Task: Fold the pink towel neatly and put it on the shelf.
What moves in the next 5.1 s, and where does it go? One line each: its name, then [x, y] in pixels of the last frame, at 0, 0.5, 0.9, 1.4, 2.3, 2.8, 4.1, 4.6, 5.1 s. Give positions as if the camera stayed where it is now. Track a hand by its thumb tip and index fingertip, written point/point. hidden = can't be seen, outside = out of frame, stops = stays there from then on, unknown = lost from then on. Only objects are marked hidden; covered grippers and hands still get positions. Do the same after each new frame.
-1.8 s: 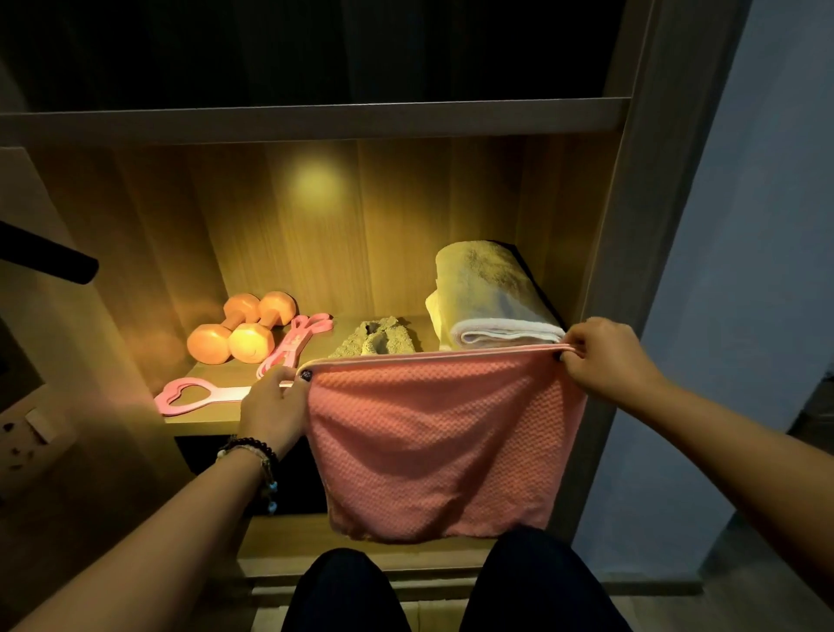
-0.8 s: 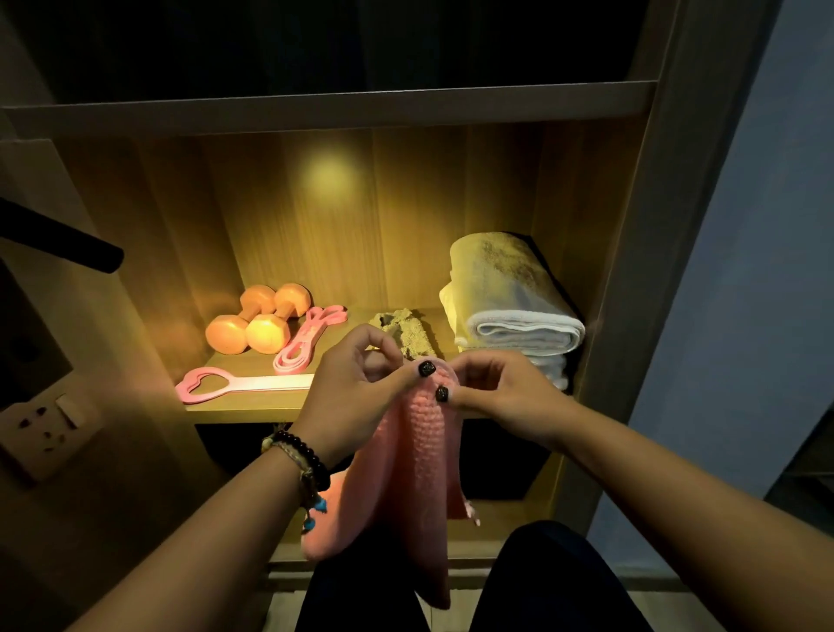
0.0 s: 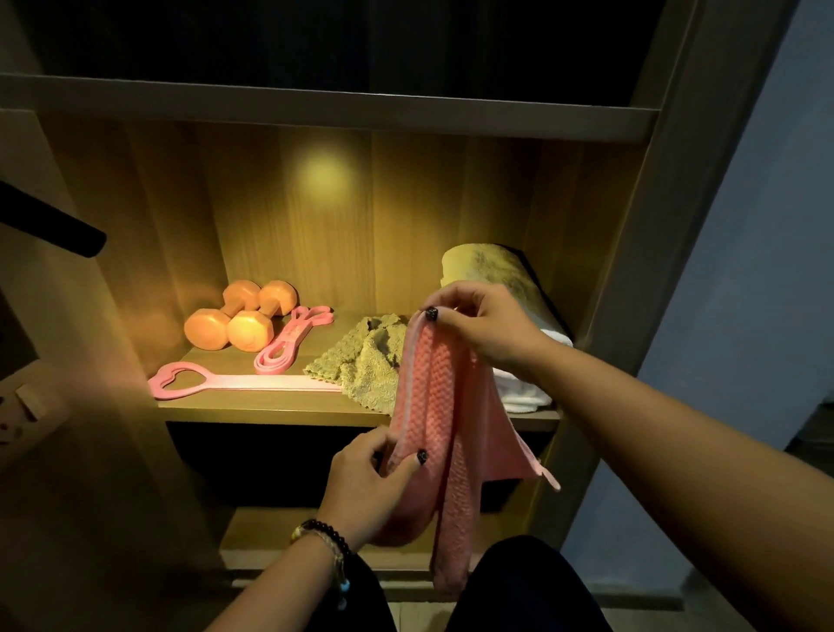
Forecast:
pink towel: [446, 437] [452, 432] [437, 464] [423, 413] outside outside [425, 625] [411, 523] [433, 503]
left hand: [419, 455]/[411, 461] [344, 441]/[353, 469] [319, 418]/[316, 415] [303, 348]/[292, 326] outside outside/[317, 619] unknown
right hand: [433, 308]/[422, 310] [535, 305]/[527, 301] [553, 369]/[537, 351] [559, 334]/[549, 327] outside outside [524, 554]/[517, 556] [547, 472]/[546, 476] [592, 397]/[597, 408]

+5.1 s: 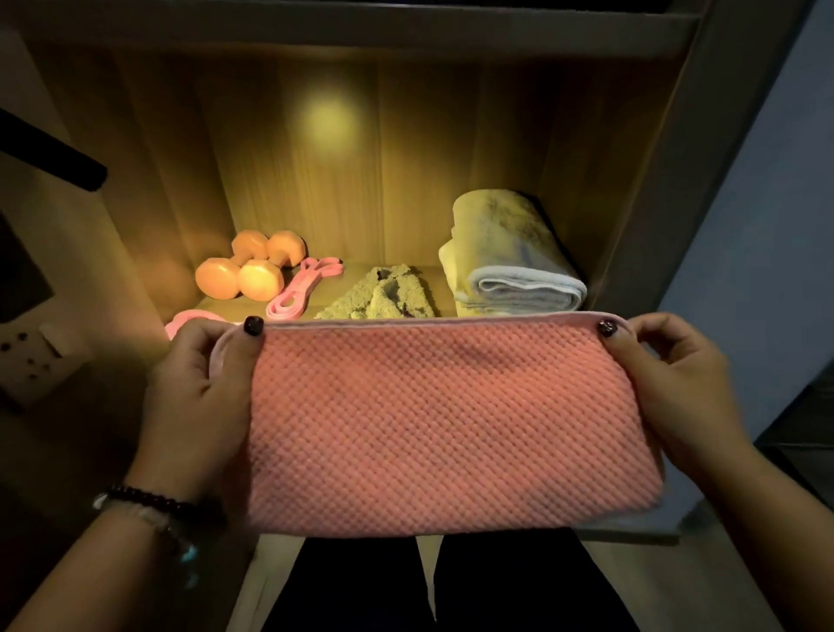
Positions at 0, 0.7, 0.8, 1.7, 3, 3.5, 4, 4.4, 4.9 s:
pink towel: [443, 424] [442, 523] [443, 530] [382, 445] [448, 464] [460, 450] [442, 447] [434, 450] [473, 339]
left hand: [256, 319]/[264, 336] [318, 497]/[319, 527] [317, 509]/[317, 540] [352, 431]/[376, 405] [390, 480]/[402, 476] [407, 459]/[412, 423] [377, 411]/[430, 426] [423, 434]/[433, 420] [464, 295]/[476, 304]
right hand: [605, 327]/[609, 338] [550, 489]/[558, 516] [551, 495]/[563, 522] [387, 464]/[376, 409] [498, 441]/[483, 427] [519, 453]/[496, 413] [507, 484]/[475, 444] [489, 497]/[488, 418] [490, 359]/[486, 347]

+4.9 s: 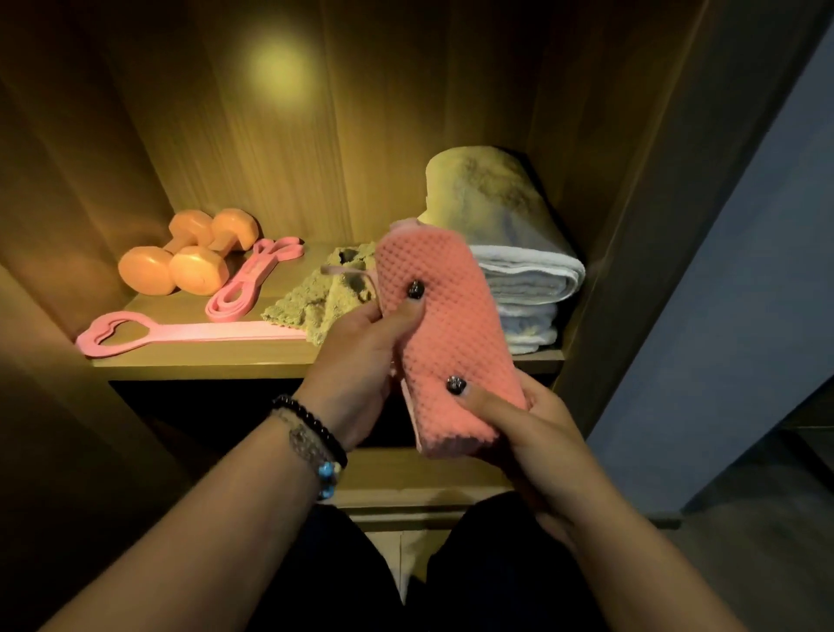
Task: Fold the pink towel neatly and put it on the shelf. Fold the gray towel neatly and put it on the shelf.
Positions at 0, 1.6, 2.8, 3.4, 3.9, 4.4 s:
pink towel: [450, 339] [513, 175] [525, 162] stops
gray towel: [328, 297] [328, 297] [328, 297] [322, 237] [335, 197] [421, 418]
left hand: [420, 303]/[439, 312] [494, 171]/[500, 172] [322, 329]/[315, 288] [328, 300]/[306, 255] [320, 284]/[314, 231] [330, 349]/[364, 349]
right hand: [454, 395]/[453, 368] [502, 206]/[517, 169] [380, 303]/[373, 268] [352, 165]/[345, 172] [357, 62]/[379, 75] [515, 312]/[526, 319]

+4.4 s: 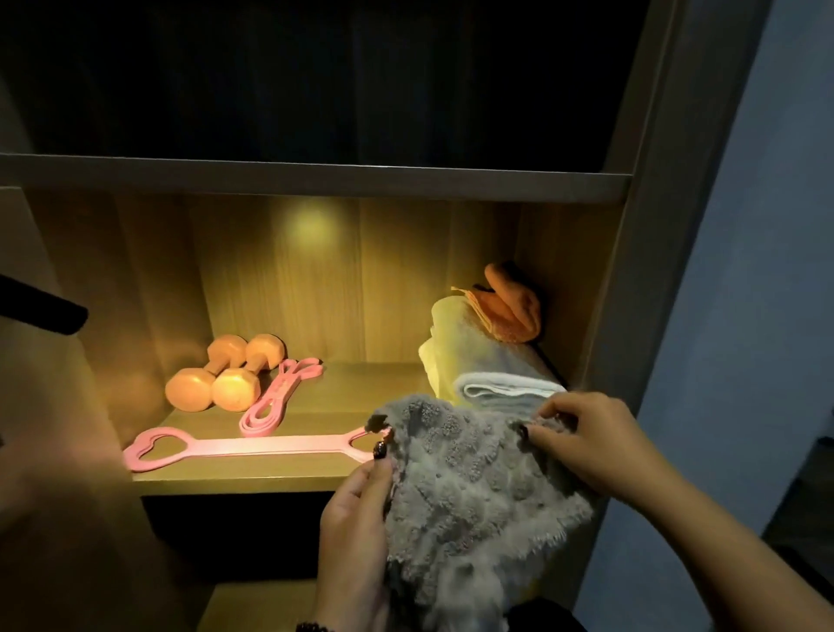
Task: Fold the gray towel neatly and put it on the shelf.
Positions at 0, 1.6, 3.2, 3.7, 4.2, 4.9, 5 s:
pink towel: [506, 308] [415, 303] hidden hidden [390, 371] stops
gray towel: [469, 508] [409, 467] hidden hidden [362, 509] [375, 480] [375, 476]
left hand: [395, 456]/[417, 456] [402, 348]/[409, 358] unknown
right hand: [523, 427]/[532, 433] [432, 339]/[440, 333] unknown

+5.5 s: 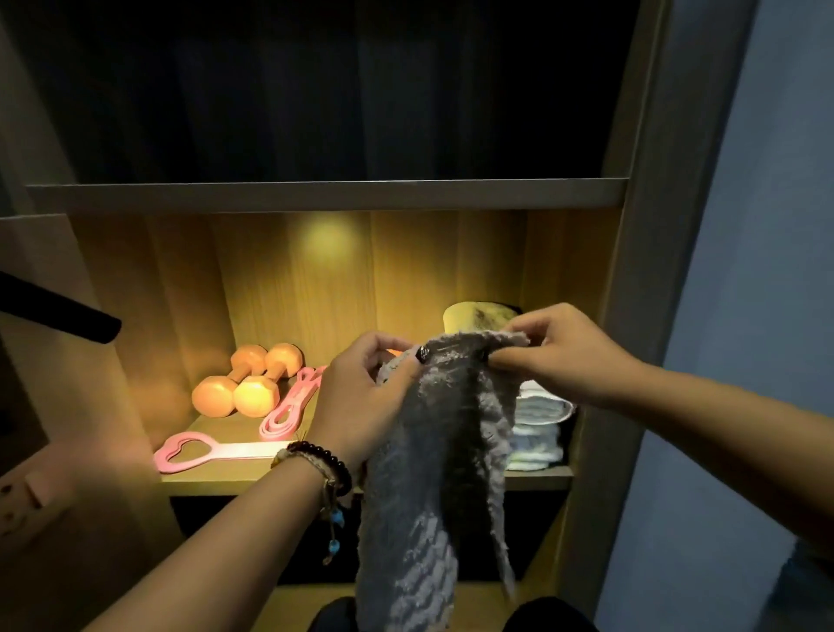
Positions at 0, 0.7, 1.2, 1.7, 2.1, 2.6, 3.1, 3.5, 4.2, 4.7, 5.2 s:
gray towel: [437, 476] [449, 441] [473, 515] [474, 553] [458, 583] [458, 605] [450, 609] [408, 553] [377, 491] [369, 465] [357, 465]
left hand: [422, 354]/[420, 347] [349, 437]/[358, 437] [415, 452]/[431, 451] [426, 494]/[439, 482] [439, 514]/[446, 487] [433, 516]/[443, 489] [435, 530]/[437, 498] [354, 473]/[377, 463] [334, 412]/[333, 390] [314, 400]/[318, 390] [295, 418]/[296, 407]
right hand: [484, 354]/[490, 366] [525, 339]/[548, 364] [515, 421]/[525, 445] [530, 505]/[502, 479] [482, 507]/[466, 499] [454, 512]/[459, 482] [455, 512]/[464, 495] [434, 498]/[436, 494] [402, 401]/[406, 388] [398, 380]/[403, 378] [389, 383]/[377, 373]

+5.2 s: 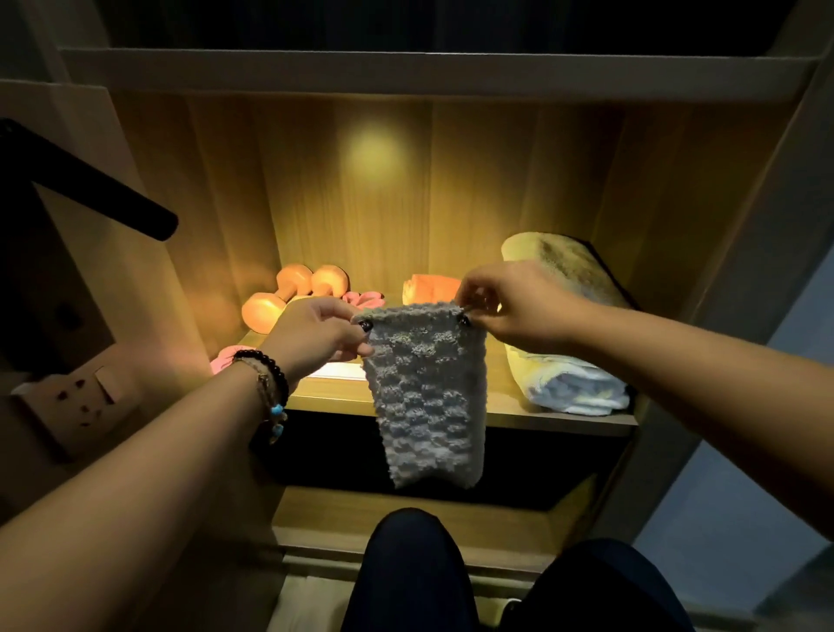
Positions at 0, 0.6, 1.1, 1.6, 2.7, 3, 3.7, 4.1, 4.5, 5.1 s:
gray towel: [426, 394] [422, 434] [423, 555] [421, 564] [415, 572] [412, 567] [413, 566] [416, 568] [422, 572] [421, 562]
left hand: [360, 339]/[362, 328] [353, 442]/[361, 429] [368, 607]/[374, 597] [365, 609]/[367, 577] [386, 616]/[390, 612] [378, 600]/[365, 599] outside/[406, 597] [401, 621]/[406, 604] [410, 598]/[397, 601] outside/[413, 590]
right hand: [467, 311]/[453, 298] [465, 393]/[462, 392] [479, 595]/[471, 592] [474, 595]/[460, 576] [461, 600]/[442, 601] [447, 578]/[452, 584] [439, 631]/[431, 592] [446, 616]/[440, 616] [443, 596]/[447, 611] [446, 620]/[433, 582]

